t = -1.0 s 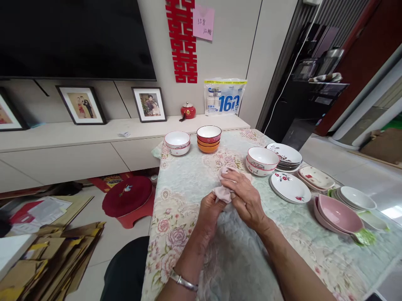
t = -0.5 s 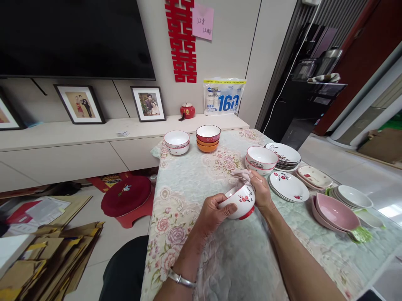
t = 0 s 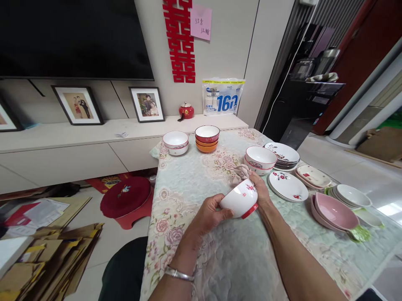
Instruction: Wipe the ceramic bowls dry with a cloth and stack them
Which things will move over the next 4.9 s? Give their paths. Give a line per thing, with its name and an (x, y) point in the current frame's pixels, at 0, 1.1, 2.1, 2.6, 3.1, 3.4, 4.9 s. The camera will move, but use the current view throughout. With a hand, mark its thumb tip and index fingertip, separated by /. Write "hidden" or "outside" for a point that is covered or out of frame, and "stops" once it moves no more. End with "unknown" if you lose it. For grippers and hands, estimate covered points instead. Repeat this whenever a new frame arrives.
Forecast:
white floral bowl with red base: (241, 200) (224, 192) (220, 188) (238, 200) (242, 200) (238, 198) (226, 190)
pale pink cloth: (242, 173) (234, 175) (217, 191) (248, 178) (250, 175) (244, 177) (240, 179)
left hand: (235, 212)/(229, 208) (219, 190)/(221, 184) (224, 191)/(224, 187) (238, 207)/(233, 205) (237, 217)/(234, 207) (239, 210)/(235, 202) (229, 199)/(226, 192)
right hand: (245, 172)/(242, 173) (239, 179)/(237, 180) (223, 200)/(216, 196) (247, 177)/(242, 173) (249, 172)/(245, 175) (248, 175)/(244, 175) (242, 178)/(239, 176)

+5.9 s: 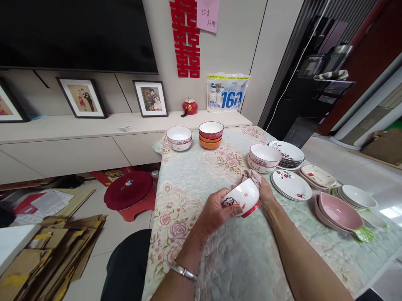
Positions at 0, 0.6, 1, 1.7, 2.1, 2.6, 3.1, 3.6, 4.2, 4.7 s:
white floral bowl with red base: (242, 198) (238, 192) (231, 192) (233, 194) (228, 188) (229, 185) (233, 186) (226, 201) stops
pale pink cloth: (251, 176) (247, 176) (226, 195) (234, 186) (237, 183) (246, 181) (247, 180) (244, 188) stops
left hand: (244, 209)/(232, 205) (243, 206)/(233, 199) (247, 205)/(241, 197) (247, 205)/(239, 199) (237, 196)/(230, 191) (233, 193)/(228, 186) (237, 196)/(231, 191) (212, 182)/(216, 199) (213, 180)/(208, 200) (212, 180)/(209, 198)
right hand: (250, 171)/(245, 174) (249, 173)/(245, 171) (233, 189)/(226, 186) (238, 183)/(233, 179) (239, 181)/(235, 176) (245, 178)/(240, 170) (248, 183)/(240, 171) (238, 179)/(237, 185) (239, 180)/(236, 189) (238, 179)/(240, 189)

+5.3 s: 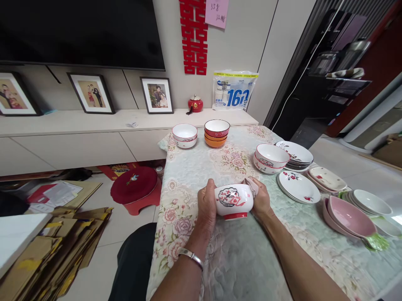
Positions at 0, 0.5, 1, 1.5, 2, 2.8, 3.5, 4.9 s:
white floral bowl with red base: (234, 201) (230, 200) (231, 200) (230, 200) (231, 203) (229, 202) (240, 201) (228, 194)
pale pink cloth: (252, 186) (248, 188) (248, 188) (244, 190) (238, 193) (232, 195) (253, 189) (239, 188)
left hand: (211, 179)/(216, 195) (210, 179)/(211, 197) (210, 179)/(210, 197) (212, 179)/(211, 198) (216, 182)/(215, 200) (222, 183)/(221, 201) (224, 183)/(224, 199) (209, 176)/(215, 191)
right hand: (246, 180)/(247, 189) (248, 180)/(243, 189) (248, 180)/(243, 188) (247, 182)/(240, 187) (243, 188)/(237, 188) (238, 190)/(232, 186) (253, 177)/(253, 189) (234, 194)/(234, 173)

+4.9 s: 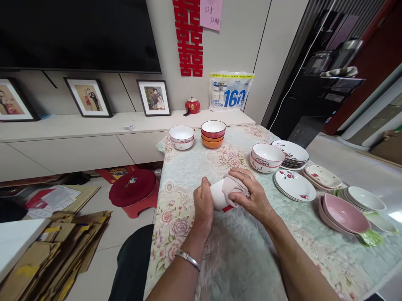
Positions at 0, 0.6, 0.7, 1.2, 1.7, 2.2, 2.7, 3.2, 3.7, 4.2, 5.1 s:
white floral bowl with red base: (224, 195) (223, 195) (223, 194) (222, 195) (225, 194) (233, 199) (237, 203) (235, 203) (228, 199) (231, 198) (225, 197)
pale pink cloth: (234, 188) (228, 194) (232, 191) (223, 193) (241, 189) (245, 185) (248, 186) (250, 181) (223, 195) (242, 184) (231, 192)
left hand: (205, 177)/(211, 192) (206, 177)/(213, 192) (206, 177)/(211, 192) (206, 178)/(214, 194) (205, 178)/(211, 193) (215, 181)/(217, 200) (222, 184)/(223, 199) (214, 181)/(217, 199) (216, 182)/(219, 200) (212, 180)/(215, 198) (209, 178)/(215, 195)
right hand: (229, 195)/(229, 174) (223, 206)/(221, 179) (228, 204)/(226, 176) (220, 208)/(219, 181) (237, 189)/(233, 171) (241, 182)/(235, 181) (241, 183)/(249, 195) (248, 176)/(242, 180) (226, 193)/(222, 187) (243, 182)/(235, 179) (231, 191)/(228, 177)

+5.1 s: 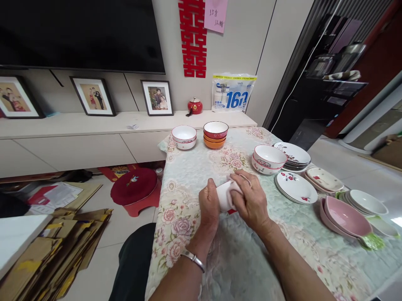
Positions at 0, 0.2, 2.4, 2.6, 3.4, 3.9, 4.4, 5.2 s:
white floral bowl with red base: (227, 196) (226, 194) (242, 194) (242, 193) (246, 194) (240, 191) (244, 191) (246, 193)
pale pink cloth: (234, 191) (223, 192) (256, 179) (259, 182) (257, 183) (243, 183) (255, 184) (259, 184)
left hand: (211, 178)/(218, 194) (212, 178)/(218, 194) (227, 186)/(224, 196) (231, 186)/(225, 197) (242, 194)/(237, 201) (240, 192)/(238, 200) (246, 203)/(245, 201) (245, 207)/(244, 206)
right hand: (234, 191)/(230, 177) (223, 201)/(220, 181) (251, 170)/(246, 176) (255, 172)/(248, 178) (256, 174)/(246, 172) (243, 184)/(240, 172) (255, 176)/(247, 170) (256, 174)/(244, 174)

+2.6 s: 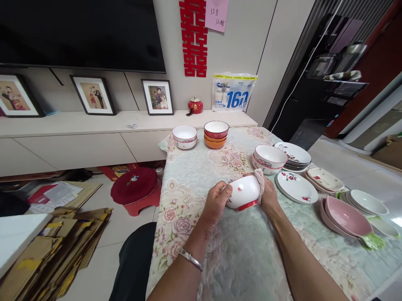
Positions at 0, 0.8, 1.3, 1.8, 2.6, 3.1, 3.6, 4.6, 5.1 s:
white floral bowl with red base: (243, 192) (247, 194) (241, 191) (245, 191) (247, 193) (243, 193) (248, 195) (236, 186) (237, 186)
pale pink cloth: (259, 181) (258, 182) (244, 183) (256, 184) (260, 183) (256, 190) (263, 186) (246, 186) (248, 186)
left hand: (232, 185)/(226, 197) (243, 194)/(238, 200) (241, 192)/(239, 200) (247, 203)/(246, 201) (246, 206)/(245, 206) (251, 213)/(250, 210) (253, 212)/(243, 206) (243, 194)/(238, 194) (235, 189)/(235, 190)
right hand: (256, 172)/(248, 178) (257, 174)/(247, 172) (244, 184)/(241, 171) (256, 176)/(248, 170) (257, 174)/(244, 174) (254, 182)/(254, 192) (258, 173)/(251, 180) (250, 180)/(243, 172) (252, 179)/(245, 167)

